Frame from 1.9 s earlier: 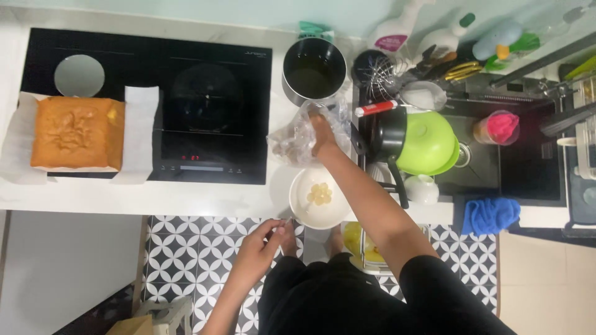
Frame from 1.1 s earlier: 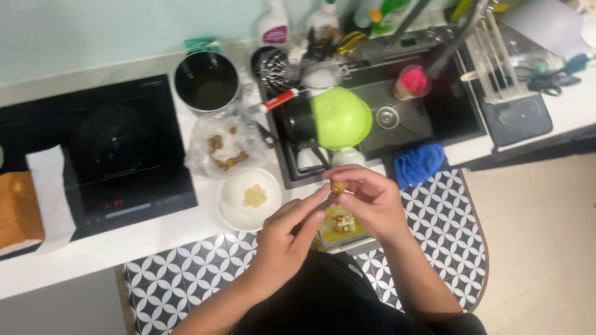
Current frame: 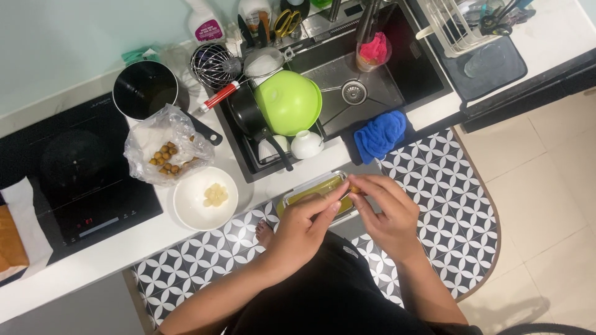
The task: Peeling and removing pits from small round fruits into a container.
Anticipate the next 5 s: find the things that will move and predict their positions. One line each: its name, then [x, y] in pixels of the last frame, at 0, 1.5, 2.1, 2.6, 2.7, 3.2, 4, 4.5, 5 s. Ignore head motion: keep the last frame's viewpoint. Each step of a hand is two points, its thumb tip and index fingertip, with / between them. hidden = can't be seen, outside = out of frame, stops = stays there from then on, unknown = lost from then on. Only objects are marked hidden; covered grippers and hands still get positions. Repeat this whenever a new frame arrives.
small paring knife: [343, 195] [342, 192] hidden hidden hidden [332, 191] stops
small round longan fruit: [354, 187] [351, 185] [347, 194] [338, 194] [341, 188] [342, 186] [338, 191] stops
left hand: [339, 207]/[347, 181] [336, 202]/[347, 175] [327, 210]/[340, 184] [326, 203]/[338, 181] [325, 200]/[335, 178] [326, 202]/[334, 177] [325, 203]/[333, 183] stops
right hand: [350, 193]/[352, 175] [359, 187]/[352, 179] [354, 186]/[344, 188] [340, 197]/[335, 182] [340, 196]/[335, 183] [339, 196]/[337, 176] [339, 196]/[343, 182] [343, 196]/[347, 183] [340, 199]/[346, 190]

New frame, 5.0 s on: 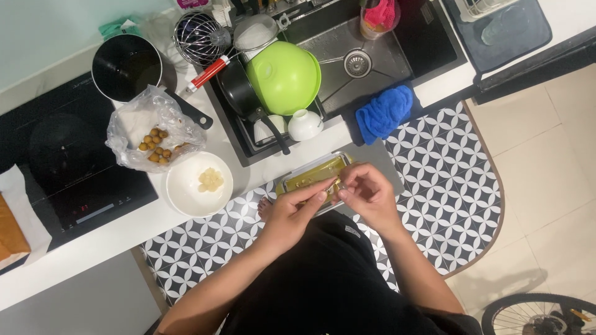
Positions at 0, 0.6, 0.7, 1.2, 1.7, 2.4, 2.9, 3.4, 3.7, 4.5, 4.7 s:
small paring knife: [331, 187] hidden hidden hidden [340, 186] [340, 182] [342, 183] [335, 179] [338, 181] stops
small round longan fruit: [341, 187] [350, 179] [351, 174] [357, 173] [352, 177] [354, 171] stops
left hand: [324, 195]/[333, 179] [313, 183]/[318, 168] [317, 188]/[318, 182] [330, 179]/[330, 184] [337, 200]/[345, 172] [336, 194]/[343, 164] [338, 196]/[346, 167] [333, 191]/[338, 161] [336, 194]/[341, 165] stops
right hand: [341, 192]/[348, 183] [347, 182]/[346, 174] [355, 172]/[347, 166] [360, 181]/[356, 166] [352, 187]/[356, 171] [352, 180]/[355, 162] [352, 185]/[352, 164] [349, 179]/[353, 162] stops

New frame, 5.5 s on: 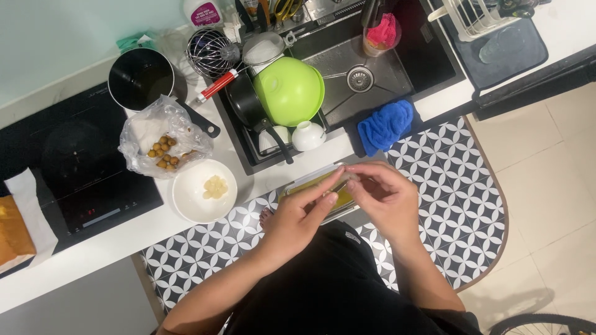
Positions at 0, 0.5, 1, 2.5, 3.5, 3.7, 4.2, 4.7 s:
small paring knife: [339, 184] [336, 185] [337, 188] [326, 201] [149, 246] [147, 245] [159, 228] [280, 201]
small round longan fruit: [350, 177] [349, 179] [348, 180] [343, 189] hidden hidden hidden hidden
left hand: [335, 199]/[339, 170] [334, 196]/[339, 174] [334, 201]/[339, 170] [325, 210]/[332, 189] [149, 255]/[140, 245] [148, 254]/[140, 245] [159, 238]/[153, 223] [275, 217]/[279, 185]
right hand: [350, 185]/[351, 168] [347, 183]/[351, 170] [349, 188]/[348, 172] [346, 196]/[345, 182] [202, 212]/[201, 200] [186, 153]/[186, 152] [173, 165]/[170, 160] [295, 198]/[296, 179]

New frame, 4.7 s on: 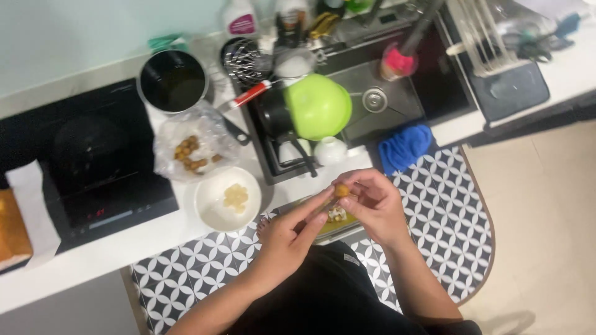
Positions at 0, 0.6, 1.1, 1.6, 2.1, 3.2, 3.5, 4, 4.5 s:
small paring knife: [331, 204] [392, 207] [387, 203] [387, 196] hidden hidden hidden hidden hidden
small round longan fruit: [341, 190] [403, 197] [399, 193] [397, 188] [390, 191] [393, 205] [397, 212] [395, 203] [398, 206]
left hand: [325, 219]/[329, 188] [389, 218]/[397, 193] [385, 213]/[391, 190] [387, 203]/[392, 182] [350, 199]/[352, 184] [377, 220]/[395, 194] [377, 224]/[399, 203] [376, 217]/[391, 193] [376, 221]/[393, 196]
right hand: [343, 203]/[344, 183] [397, 208]/[406, 196] [394, 201]/[403, 190] [390, 197]/[401, 192] [394, 196]/[389, 183] [396, 201]/[381, 195] [398, 203]/[380, 203] [387, 210]/[388, 190] [390, 213]/[395, 188]

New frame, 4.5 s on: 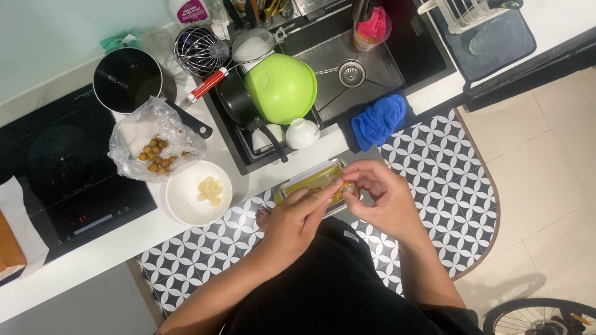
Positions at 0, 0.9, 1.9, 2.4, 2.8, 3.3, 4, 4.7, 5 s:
small round longan fruit: [349, 188] [341, 187] [341, 177] [345, 181] [342, 179] [342, 182] [347, 188] [340, 184] [346, 182]
right hand: [345, 195]/[347, 169] [347, 192]/[344, 176] [343, 183]/[349, 172] [343, 188]/[353, 177] [343, 184]/[349, 174] [335, 188]/[345, 175] [348, 192]/[352, 165] stops

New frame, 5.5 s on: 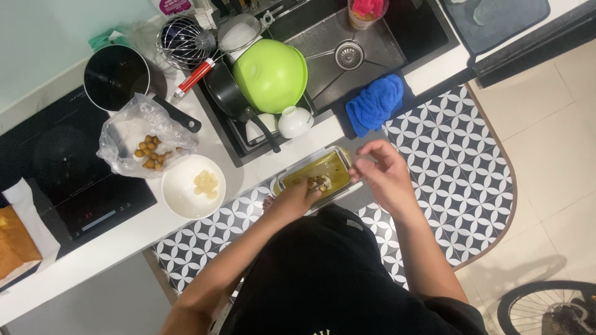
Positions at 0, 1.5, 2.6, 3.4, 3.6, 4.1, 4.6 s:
small paring knife: hidden hidden [312, 188] [309, 181] [312, 183] [309, 180] [307, 176]
small round longan fruit: [356, 169] [328, 172] [325, 174] [323, 168] [324, 168] [327, 173] [321, 163]
left hand: [317, 188]/[309, 172] [312, 199]/[315, 166] [308, 202]/[313, 164] [305, 197]/[309, 158] [309, 200]/[311, 161] [311, 198]/[316, 164] [306, 189]/[309, 155]
right hand: [361, 163]/[362, 154] [328, 182]/[335, 170] [325, 183]/[326, 162] [325, 178]/[321, 157] [327, 179]/[324, 156] [325, 177]/[324, 160] [326, 171]/[324, 151]

